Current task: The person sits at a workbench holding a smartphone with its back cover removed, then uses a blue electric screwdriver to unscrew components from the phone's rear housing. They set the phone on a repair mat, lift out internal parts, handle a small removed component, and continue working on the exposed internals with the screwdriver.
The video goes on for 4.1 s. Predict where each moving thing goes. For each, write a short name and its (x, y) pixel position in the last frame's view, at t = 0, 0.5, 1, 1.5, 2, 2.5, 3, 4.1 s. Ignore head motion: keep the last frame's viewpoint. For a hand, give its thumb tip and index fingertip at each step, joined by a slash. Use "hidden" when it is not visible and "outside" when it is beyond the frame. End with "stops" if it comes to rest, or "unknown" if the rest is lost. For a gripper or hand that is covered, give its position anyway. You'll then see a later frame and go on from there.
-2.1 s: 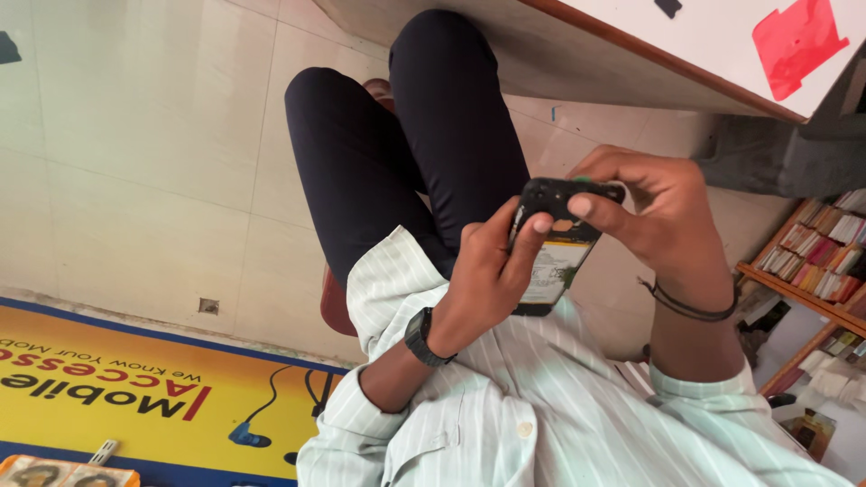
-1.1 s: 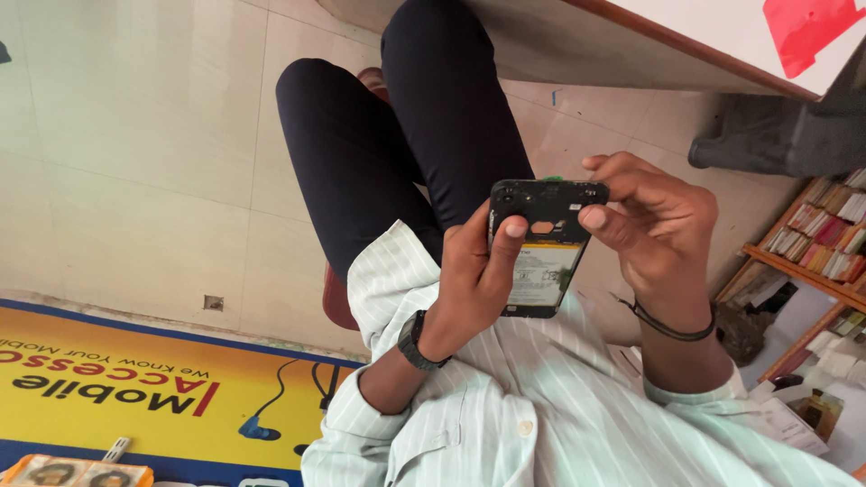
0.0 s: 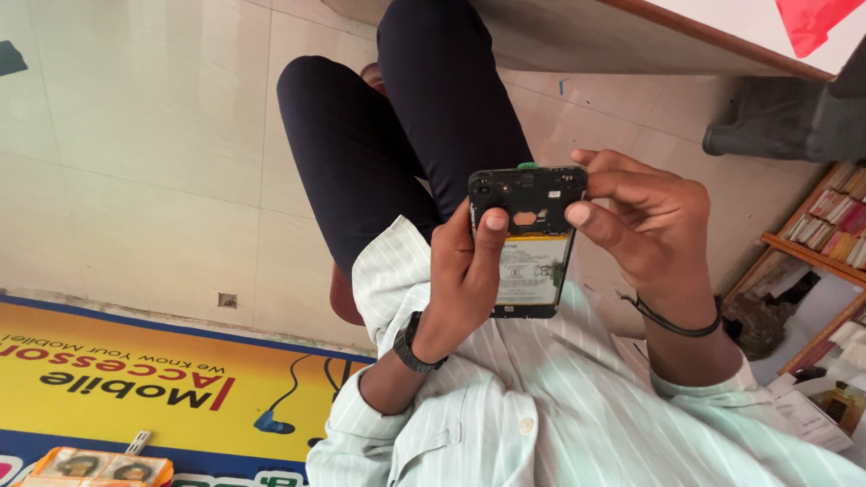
black smartphone with back cover removed: (526, 242) (517, 249) (511, 254) (518, 244) (495, 181) (465, 166) (533, 54) outside
left hand: (497, 212)/(522, 197) (475, 206)/(514, 205) (470, 209)/(510, 208) (491, 213)/(514, 197) (456, 149)/(490, 143) (418, 155)/(450, 143) (469, 45)/(508, 19) outside
right hand: (569, 207)/(565, 199) (590, 204)/(553, 189) (576, 217)/(538, 203) (559, 183)/(551, 186) (553, 179)/(535, 136) (513, 208)/(524, 172) (573, 104)/(635, 32) outside

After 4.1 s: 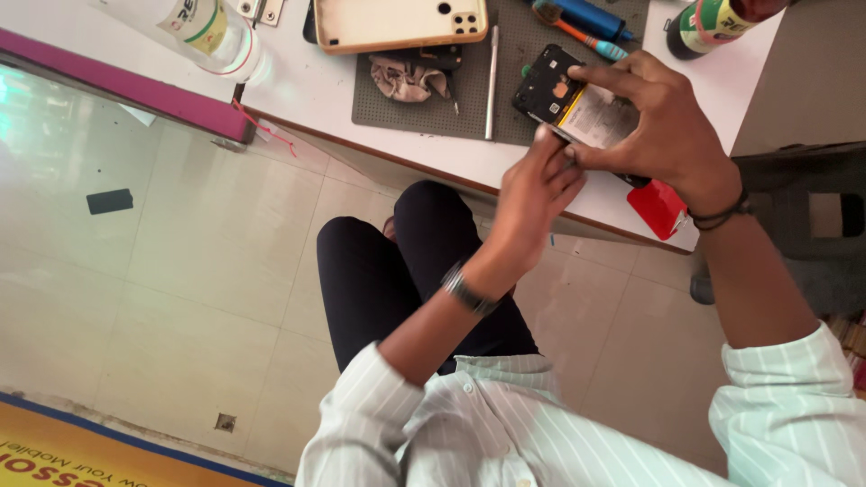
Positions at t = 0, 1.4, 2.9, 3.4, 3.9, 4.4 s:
black smartphone with back cover removed: (582, 108) (531, 86) (551, 92) stops
blue electric screwdriver: (585, 15) (585, 15) (554, 5) outside (755, 99) (736, 104)
thin silver metal pry tool: (491, 81) (404, 138) (352, 69) stops
left hand: (542, 128)/(572, 138) (376, 191)/(366, 188) (360, 118)/(337, 109) (463, 109)/(444, 67) outside outside
right hand: (579, 153)/(576, 72) (534, 125)/(518, 59) (562, 17)/outside (694, 41)/(707, 13) (717, 125)/(724, 96) (704, 137)/(703, 115)

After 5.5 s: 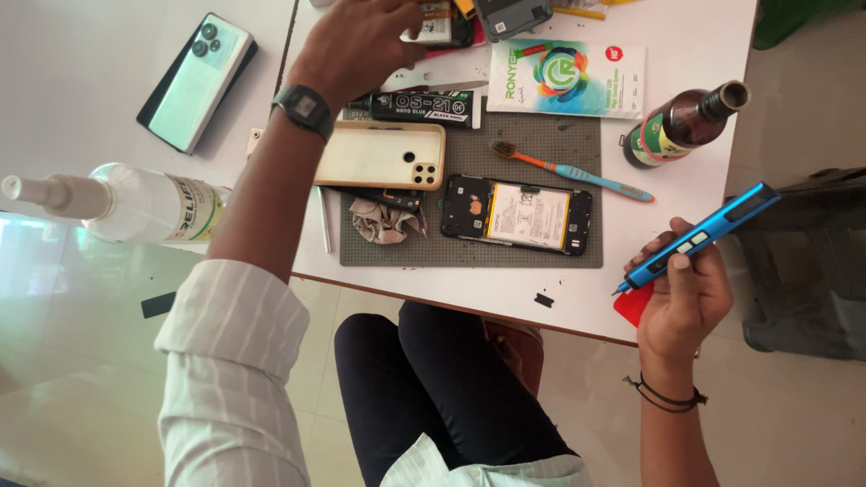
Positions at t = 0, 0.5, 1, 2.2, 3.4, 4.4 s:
blue electric screwdriver: (698, 237) (702, 236) (706, 243) (751, 334) outside (563, 217)
left hand: (414, 47)/(415, 50) (411, 59)/(411, 62) (392, 69)/(386, 69) (483, 335)/(497, 317) (477, 405)/(499, 398) (455, 250)/(474, 237)
right hand: (677, 255)/(676, 227) (680, 255)/(680, 226) (678, 255)/(699, 222) (706, 343)/(787, 312) (526, 486)/(529, 477) (517, 238)/(547, 204)

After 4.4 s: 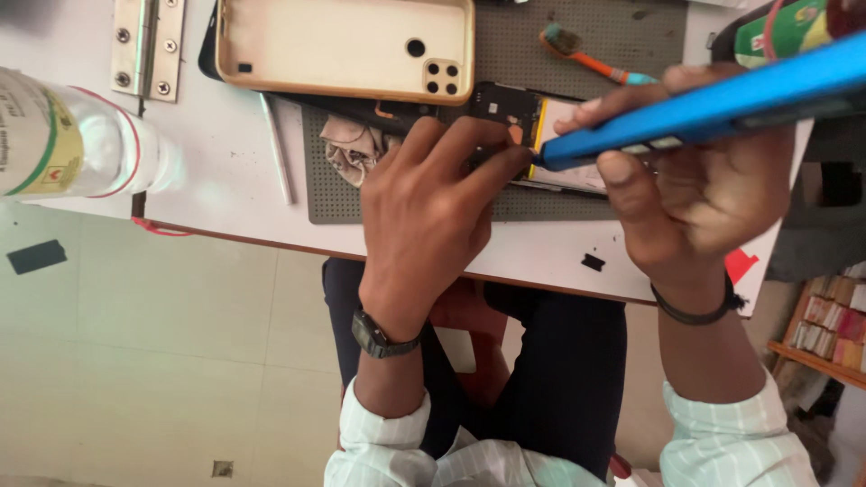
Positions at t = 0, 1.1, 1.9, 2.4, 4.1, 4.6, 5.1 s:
blue electric screwdriver: (710, 111) (650, 128) (645, 139) (646, 145) (599, 130) (606, 127) (615, 122)
left hand: (490, 174)/(524, 153) (509, 160)/(507, 137) (498, 164)/(512, 133) (509, 161)/(508, 133) unknown
right hand: (612, 150)/(683, 89) (576, 166)/(613, 102) (576, 169)/(610, 127) (577, 168)/(611, 120) (562, 163)/(567, 124) (567, 162)/(575, 117) (572, 156)/(578, 115)

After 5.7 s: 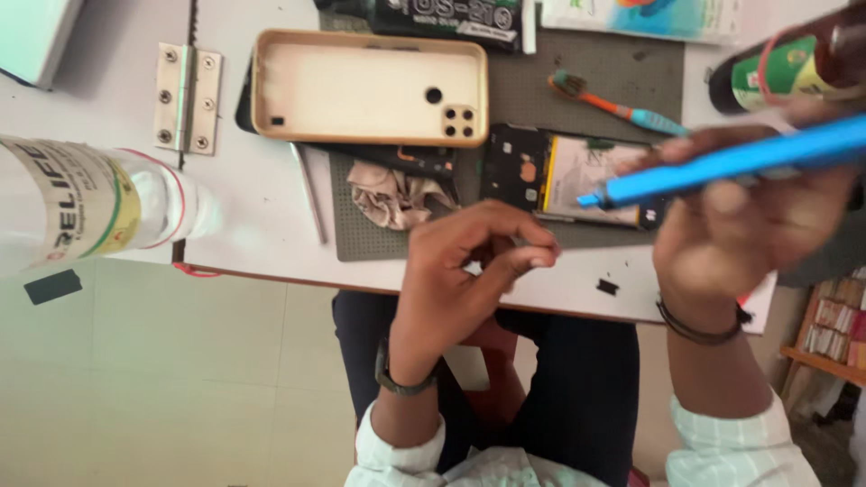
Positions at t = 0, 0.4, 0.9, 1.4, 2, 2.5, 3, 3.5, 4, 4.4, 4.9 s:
blue electric screwdriver: (731, 165) (713, 220) (711, 237) (686, 291) (779, 50) (751, 87) (741, 105) (743, 142) (733, 192) (728, 151) (613, 66)
left hand: (537, 246)/(537, 237) (519, 235)/(547, 215) (523, 238)/(546, 216) (522, 225)/(536, 210) (539, 124)/(535, 70) (530, 159)/(529, 121) (529, 163)/(537, 136) (528, 170)/(546, 156) (527, 172)/(539, 150) (515, 165)/(531, 141) (465, 174)/(508, 121)
right hand: (723, 184)/(788, 121) (714, 233)/(799, 162) (682, 245)/(719, 168) (610, 267)/(663, 233) (747, 84)/(805, 11) (760, 113)/outside (772, 135)/(859, 46) (783, 174)/(824, 115) (727, 218)/(789, 155) (672, 163)/(767, 92) (562, 109)/(600, 54)

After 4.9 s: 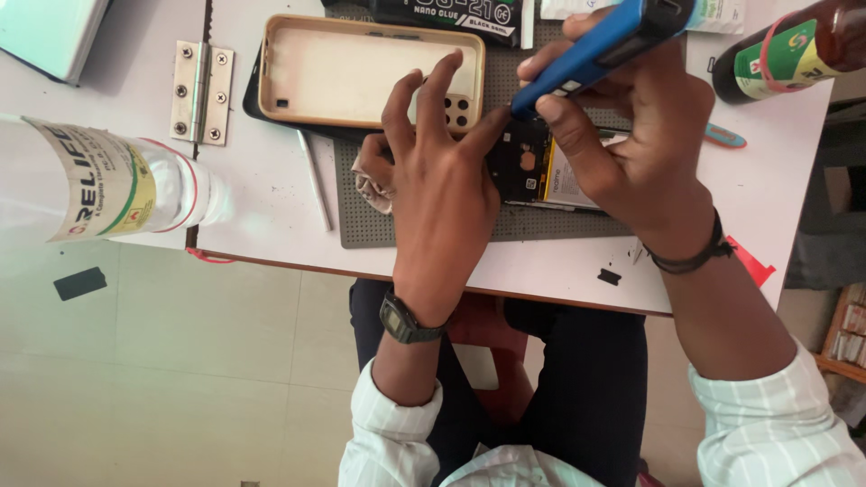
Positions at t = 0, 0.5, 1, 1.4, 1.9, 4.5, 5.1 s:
blue electric screwdriver: (598, 53) (585, 51) (579, 54) (580, 50) (578, 51) (572, 48) (630, 51)
left hand: (463, 166)/(503, 113) (467, 172)/(497, 113) (483, 162)/(493, 107) (512, 152)/(491, 114) (510, 153)/(490, 119) outside (505, 224)/(493, 215)
right hand: (551, 98)/(584, 41) (543, 90)/(574, 35) (535, 92)/(562, 42) (541, 91)/(563, 40) (541, 90)/(561, 38) (539, 93)/(556, 32) (600, 91)/(623, 34)

